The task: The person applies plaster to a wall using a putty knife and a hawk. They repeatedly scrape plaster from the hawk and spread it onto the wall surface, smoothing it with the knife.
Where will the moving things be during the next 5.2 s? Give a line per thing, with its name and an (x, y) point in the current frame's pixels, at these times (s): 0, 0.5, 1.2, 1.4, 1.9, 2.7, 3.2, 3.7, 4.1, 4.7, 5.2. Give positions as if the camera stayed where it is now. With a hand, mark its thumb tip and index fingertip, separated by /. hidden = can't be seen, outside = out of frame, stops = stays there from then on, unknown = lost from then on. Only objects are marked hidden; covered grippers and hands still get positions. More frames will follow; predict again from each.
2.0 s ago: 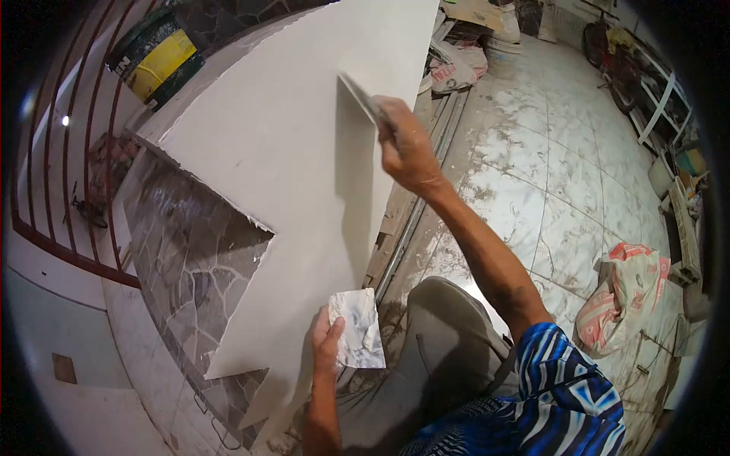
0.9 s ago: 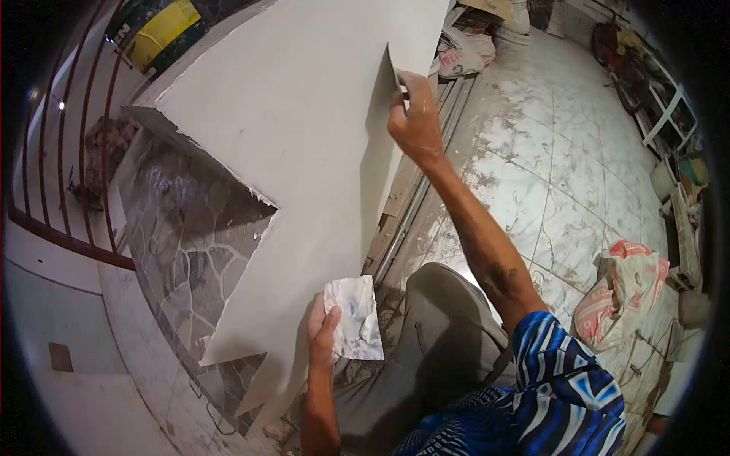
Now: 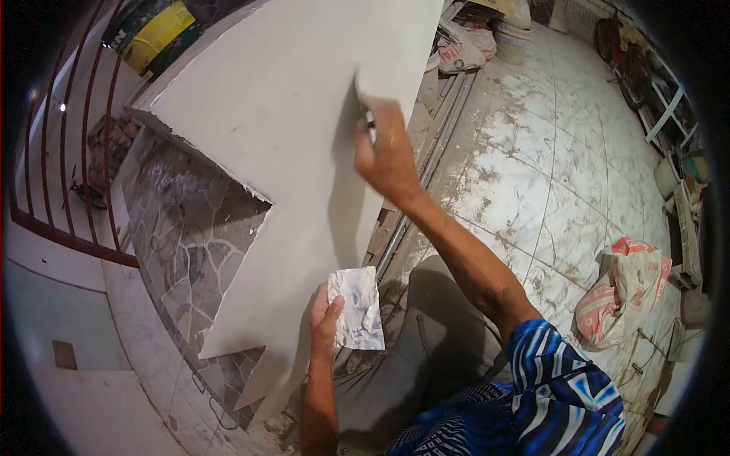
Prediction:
black-handled metal putty knife: (365, 100) (369, 66) (382, 92) (316, 150) (370, 72) (406, 83) (394, 135) (429, 100) (383, 77) (404, 82) (416, 79)
right hand: (368, 131)/(366, 103) (375, 102)/(373, 70) (374, 117)/(376, 102) (345, 174)/(322, 136) (369, 98)/(369, 70) (404, 100)/(406, 85) (403, 162)/(396, 132) (430, 103)/(425, 105) (383, 113)/(393, 77) (401, 93)/(402, 87) (410, 80)/(410, 86)

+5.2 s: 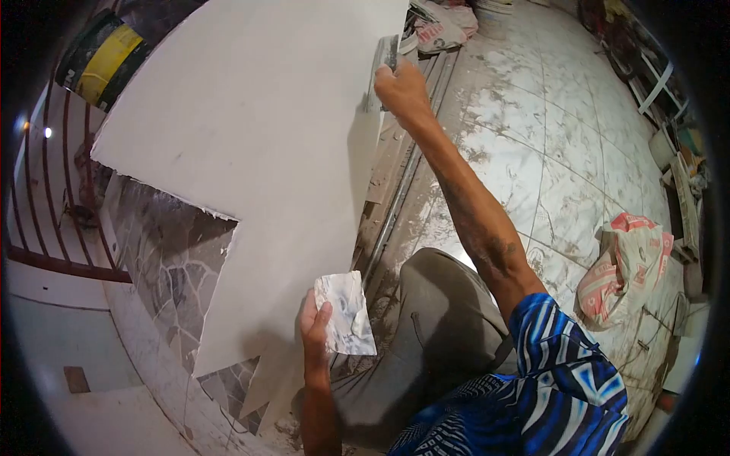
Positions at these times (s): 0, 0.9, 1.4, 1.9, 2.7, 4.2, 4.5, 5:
black-handled metal putty knife: (387, 64) (365, 72) (341, 82) (388, 111) (340, 118) (329, 167) (376, 121) (397, 102)
right hand: (379, 65)/(381, 72) (382, 90)/(379, 70) (356, 114)/(345, 83) (381, 132)/(381, 121) (334, 139)/(339, 122) (350, 192)/(343, 161) (369, 137)/(371, 122) (391, 115)/(391, 109)

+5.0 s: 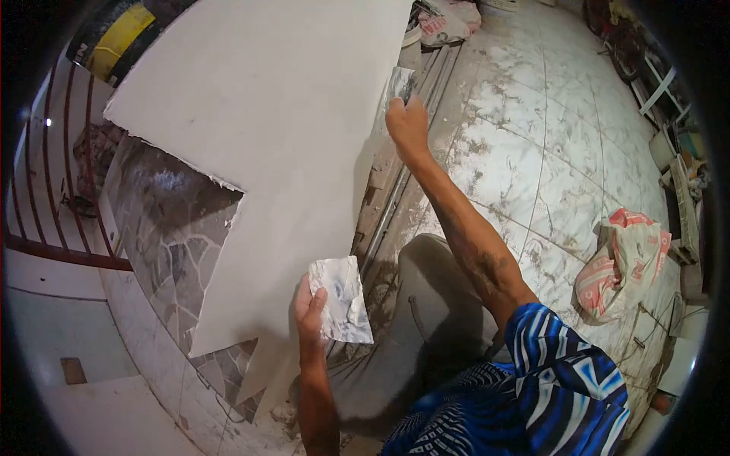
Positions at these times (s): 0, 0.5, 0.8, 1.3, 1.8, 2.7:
black-handled metal putty knife: (398, 88) (379, 97) (379, 81) (394, 79) (348, 110) (417, 168)
right hand: (392, 100)/(392, 95) (381, 120)/(379, 103) (371, 99)/(374, 82) (391, 89)/(394, 81) (365, 134)/(356, 105) (423, 186)/(415, 168)

